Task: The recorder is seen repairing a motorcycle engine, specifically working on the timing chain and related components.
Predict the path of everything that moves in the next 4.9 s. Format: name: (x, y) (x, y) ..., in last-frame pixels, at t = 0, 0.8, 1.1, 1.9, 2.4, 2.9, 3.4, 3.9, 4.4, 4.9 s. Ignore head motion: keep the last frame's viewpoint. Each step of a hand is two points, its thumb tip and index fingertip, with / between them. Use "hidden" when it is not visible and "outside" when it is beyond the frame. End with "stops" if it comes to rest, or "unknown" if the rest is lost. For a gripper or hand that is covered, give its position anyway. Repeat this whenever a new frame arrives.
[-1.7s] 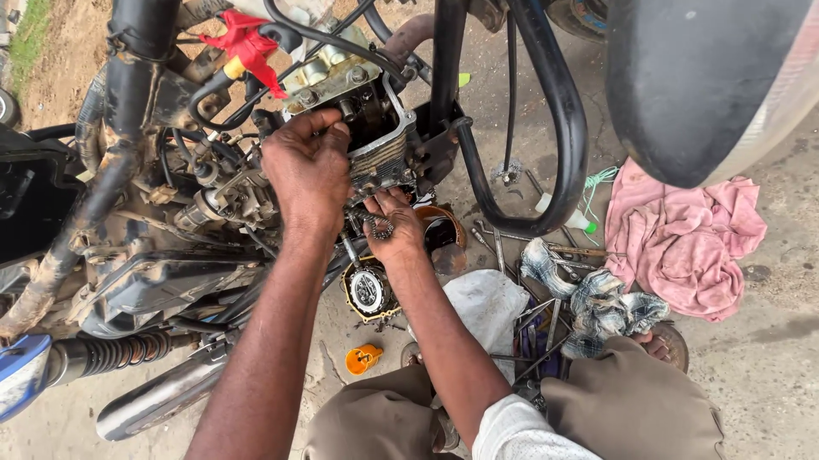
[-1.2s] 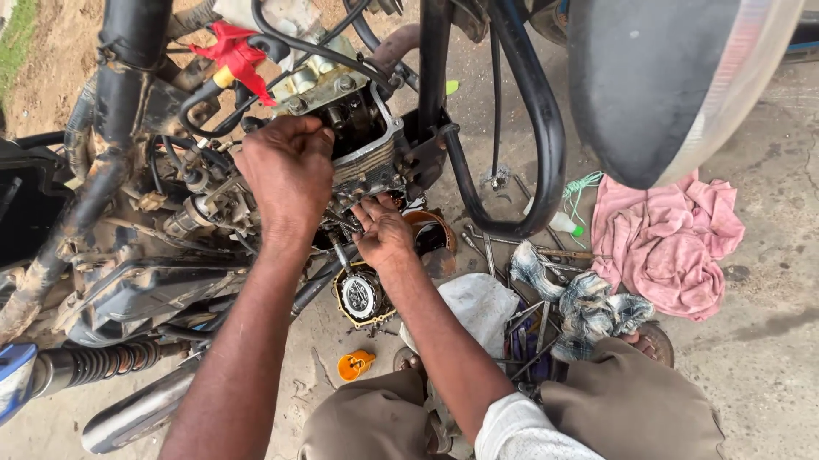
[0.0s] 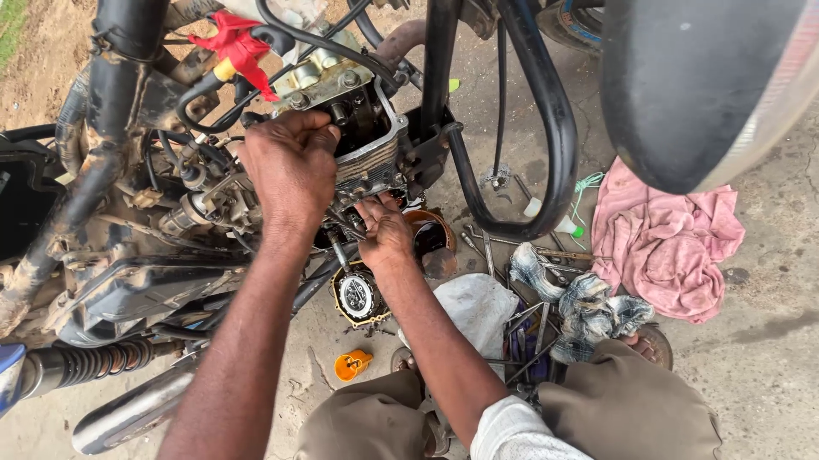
left hand: (329, 129)/(325, 118) (327, 130)/(331, 117) (322, 138)/(331, 126) (316, 134)/(308, 137) (319, 143)/(310, 144) (313, 139)/(321, 143) (309, 133)/(318, 131) (318, 132)/(321, 122) (244, 229)/(242, 211) (276, 298)/(278, 286)
right hand: (369, 203)/(380, 189) (370, 203)/(367, 193) (361, 209)/(366, 191) (361, 196)/(361, 198) (361, 194)/(359, 196) (358, 198)/(363, 199) (355, 198)/(361, 196) (356, 197)/(359, 198) (348, 213)/(358, 226) (347, 208)/(349, 222)

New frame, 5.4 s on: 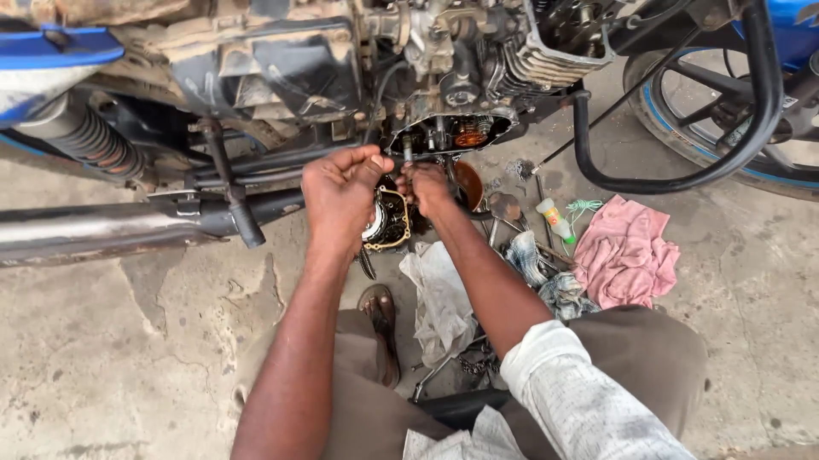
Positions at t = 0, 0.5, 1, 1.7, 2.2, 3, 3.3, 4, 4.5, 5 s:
metal timing chain: (366, 263) (365, 265) (362, 259) hidden hidden hidden hidden hidden hidden (375, 341)
left hand: (379, 156)/(380, 147) (379, 159)/(378, 146) (381, 157)/(376, 144) (393, 178)/(392, 164) (394, 183)/(395, 170) (406, 192)/(409, 179) (414, 200)/(416, 187) (434, 251)/(434, 235) (451, 315)/(450, 305) (441, 317)/(437, 309)
right hand: (404, 163)/(401, 169) (407, 153)/(407, 163) (411, 146)/(411, 159) (417, 150)/(429, 149) (412, 150)/(428, 143) (427, 137)/(421, 151) (424, 135)/(420, 148) (412, 139)/(423, 145) unknown

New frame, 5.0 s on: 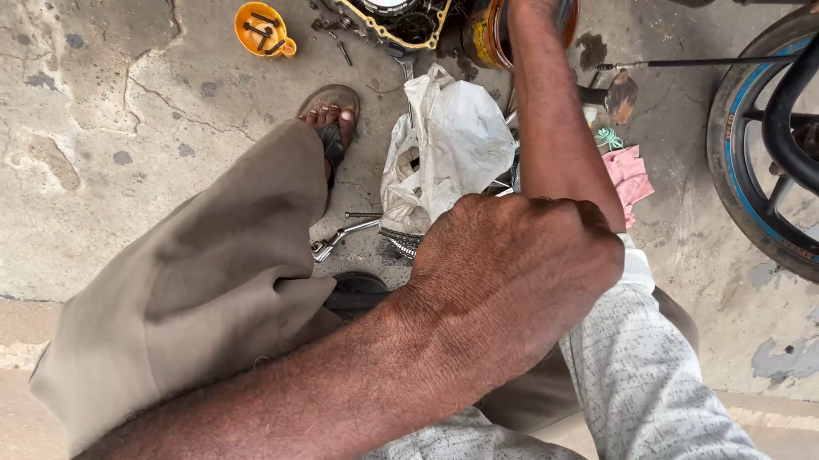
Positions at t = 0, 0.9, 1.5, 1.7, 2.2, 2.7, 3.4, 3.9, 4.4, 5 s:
metal timing chain: (403, 243) (426, 208) (455, 170) (457, 165) (452, 159) (454, 146) (470, 180) (494, 213) (538, 235) (505, 224)
left hand: (562, 279)/(559, 262) (582, 243)/(579, 228) (578, 204)/(585, 192) (589, 203)/(597, 187) (580, 189)/(582, 181) (588, 180)/(588, 171) (609, 232)/(609, 223) (659, 278)/(634, 285) (736, 316)/(711, 308) (661, 287)/(655, 286)
right hand: outside (499, 99)/(487, 109) (523, 109)/(500, 118) (523, 109)/(499, 119) unknown

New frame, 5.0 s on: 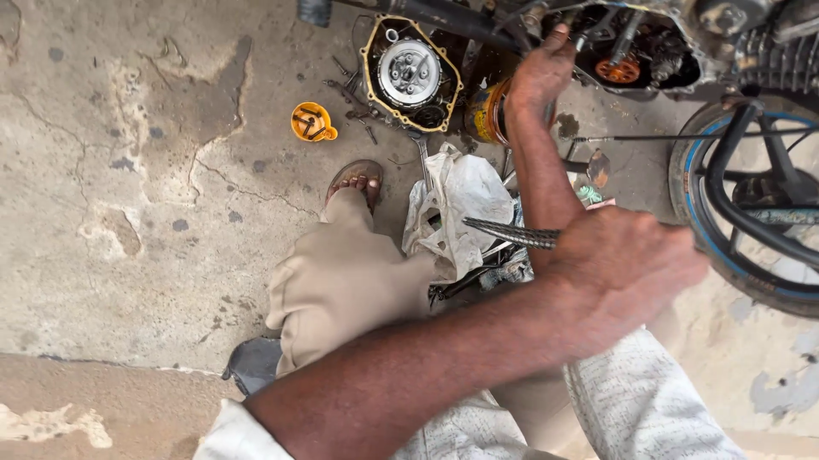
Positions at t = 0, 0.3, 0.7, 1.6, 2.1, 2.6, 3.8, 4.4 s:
metal timing chain: (514, 234) (519, 227) (521, 217) (529, 218) hidden hidden hidden hidden
left hand: (641, 271)/(636, 270) (629, 252)/(635, 246) (631, 249)/(633, 241) (621, 245)/(626, 238) (615, 240)/(613, 237) (620, 243)/(622, 236) (543, 89)/(543, 79) (544, 58)/(548, 69)
right hand: (567, 27)/(560, 36) (557, 24)/(533, 40) (559, 26)/(528, 40) (559, 19)/(534, 33) (555, 8)/(589, 3) (551, 16)/(569, 15) (564, 28)/(567, 18) (571, 38)/(558, 22)

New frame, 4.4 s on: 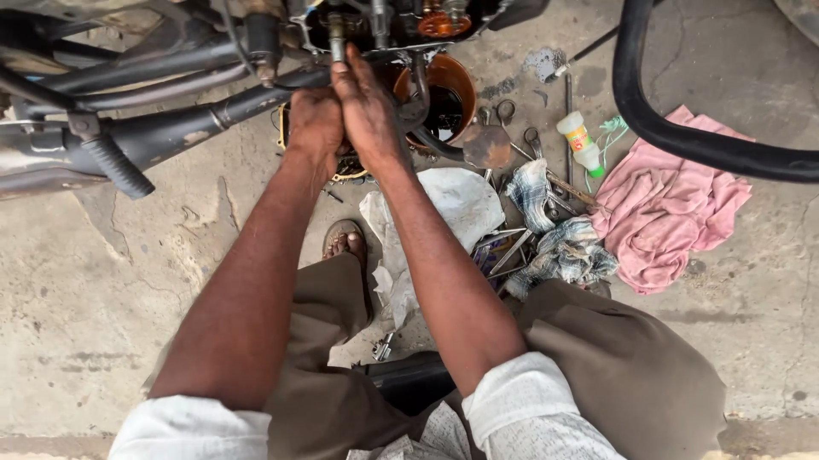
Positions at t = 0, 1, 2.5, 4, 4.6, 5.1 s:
left hand: (343, 98)/(357, 103) (347, 99)/(349, 103) (357, 97)/(361, 104) (355, 101)/(355, 105) (358, 105)/(360, 110) (363, 96)/(353, 107)
right hand: (346, 66)/(355, 44) (340, 58)/(356, 15) (346, 58)/(352, 35) (340, 61)/(344, 54) (342, 65)/(344, 39) (341, 67)/(356, 35)

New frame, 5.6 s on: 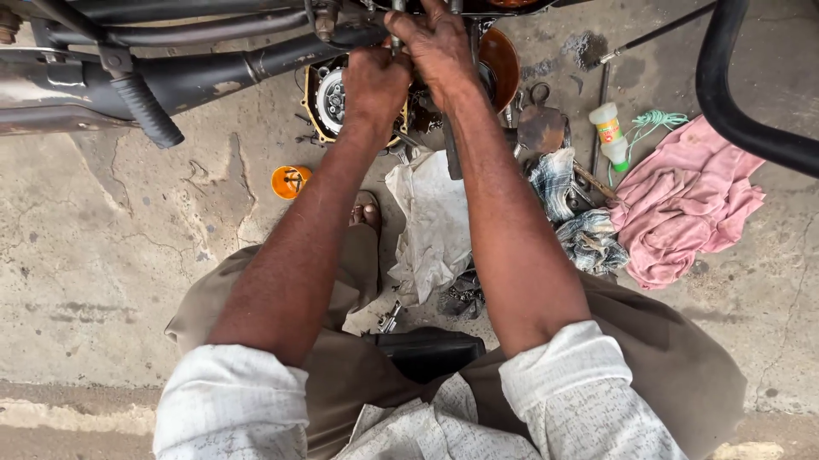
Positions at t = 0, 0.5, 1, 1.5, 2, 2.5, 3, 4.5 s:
left hand: (402, 49)/(405, 69) (402, 45)/(415, 72) (405, 48)/(417, 67) (406, 42)/(411, 62) (403, 59)/(416, 64) (406, 55)/(417, 62) (412, 47)/(415, 70) (413, 42)/(420, 61)
right hand: (390, 19)/outside (394, 20)/(401, 13) (393, 20)/(397, 26) (395, 10)/(393, 12) (411, 22)/(404, 4) (417, 19)/(411, 6) (413, 75)/(422, 49) (401, 62)/(400, 72)

